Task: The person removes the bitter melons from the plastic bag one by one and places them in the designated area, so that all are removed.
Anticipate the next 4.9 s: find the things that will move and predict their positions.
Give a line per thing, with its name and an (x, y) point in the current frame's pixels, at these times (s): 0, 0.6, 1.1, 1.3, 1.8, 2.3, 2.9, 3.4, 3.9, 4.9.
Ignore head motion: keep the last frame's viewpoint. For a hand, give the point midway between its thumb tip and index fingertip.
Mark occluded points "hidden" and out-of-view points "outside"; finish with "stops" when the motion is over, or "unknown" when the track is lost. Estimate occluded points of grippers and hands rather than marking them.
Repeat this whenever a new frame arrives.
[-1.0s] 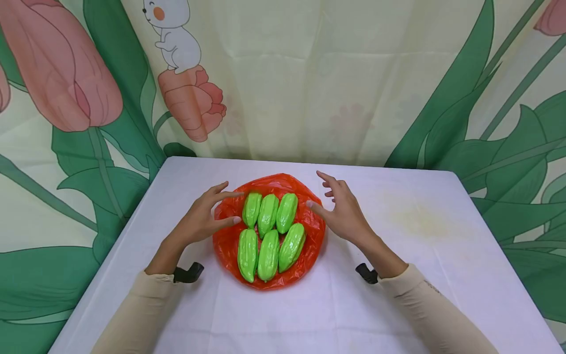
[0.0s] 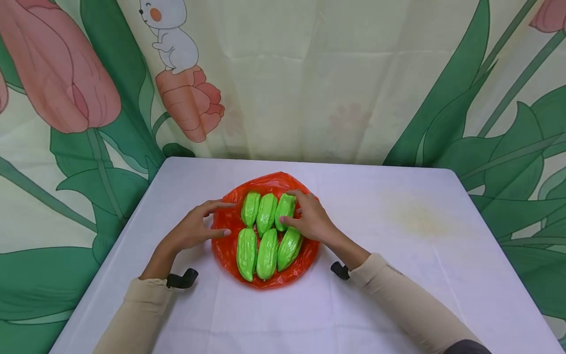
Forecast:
green bitter melon: (285, 211) (284, 212) (284, 211) (285, 209) (296, 200) (322, 194) (333, 202) stops
right hand: (286, 206) (283, 206) (283, 206) (284, 205) (297, 195) (323, 189) (334, 197) (333, 199) (336, 195) (294, 198)

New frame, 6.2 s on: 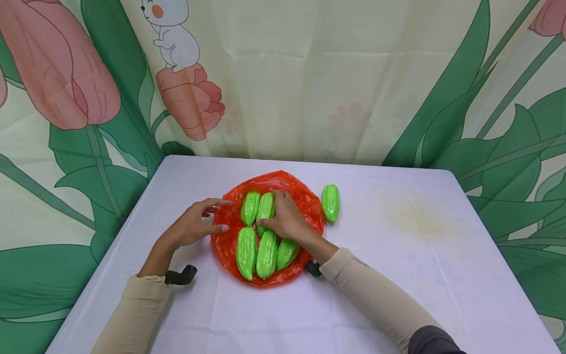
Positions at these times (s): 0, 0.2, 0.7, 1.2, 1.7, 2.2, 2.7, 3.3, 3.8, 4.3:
green bitter melon: (265, 211) (265, 212) (268, 207) (279, 201) (305, 196) (327, 193) (342, 195) (350, 199) (346, 206) (347, 205)
right hand: (267, 207) (265, 206) (268, 202) (280, 195) (307, 190) (331, 187) (346, 189) (355, 192) stops

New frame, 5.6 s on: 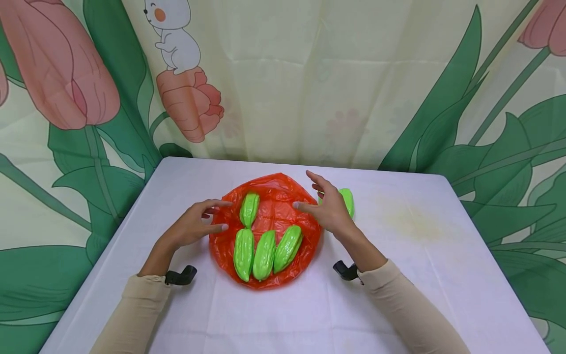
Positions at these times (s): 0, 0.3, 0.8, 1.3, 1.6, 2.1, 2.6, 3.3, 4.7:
green bitter melon: (249, 209) (249, 209) (249, 209) (249, 209) (249, 210) (248, 210) (250, 210) (253, 210) (291, 199)
right hand: (303, 188) (287, 190) (263, 196) (252, 202) (249, 204) (247, 204) (249, 206) (253, 207) (293, 197)

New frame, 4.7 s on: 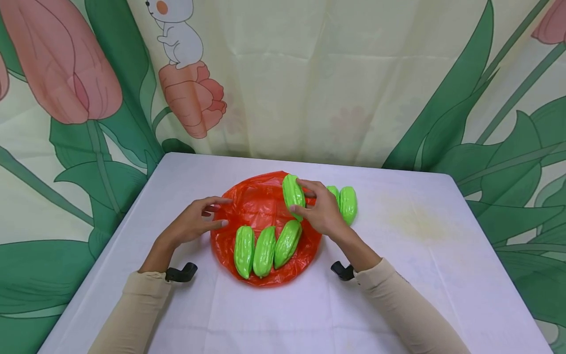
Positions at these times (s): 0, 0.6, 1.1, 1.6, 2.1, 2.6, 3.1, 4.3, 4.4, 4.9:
green bitter melon: (294, 197) (313, 195) (333, 195) (354, 194) (368, 200) (368, 205) stops
right hand: (296, 194) (317, 191) (339, 189) (359, 191) (375, 196) (375, 203) (374, 206) (364, 201) (361, 202) (341, 209)

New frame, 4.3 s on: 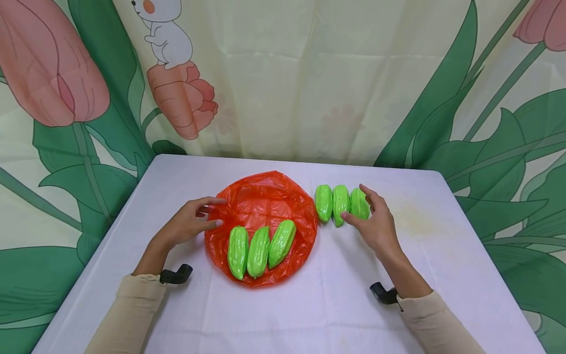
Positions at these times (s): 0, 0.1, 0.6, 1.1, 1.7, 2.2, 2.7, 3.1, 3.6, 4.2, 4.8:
green bitter melon: (281, 243) (281, 243) (281, 243) (281, 243) (281, 243) (283, 243) (284, 242) (283, 242) (281, 244) (284, 239) (299, 234)
right hand: (356, 199) (353, 201) (334, 207) (308, 225) (286, 237) (281, 233) (283, 236) (282, 237) (280, 238) (284, 232) (300, 228)

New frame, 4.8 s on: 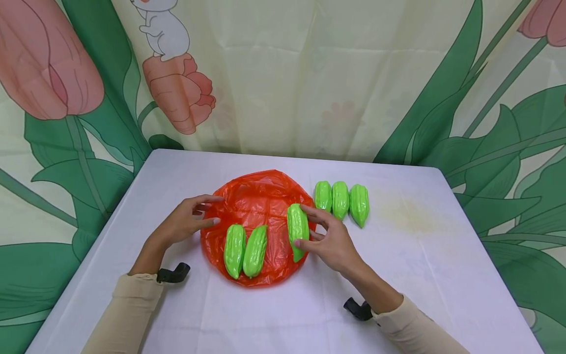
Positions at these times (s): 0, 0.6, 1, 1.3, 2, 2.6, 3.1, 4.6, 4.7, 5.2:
green bitter melon: (298, 231) (317, 226) (325, 229) (328, 235) (326, 245) (326, 243) stops
right hand: (300, 225) (320, 220) (328, 223) (330, 227) (329, 237) (328, 235) (331, 233) (286, 235) (281, 237) (262, 245)

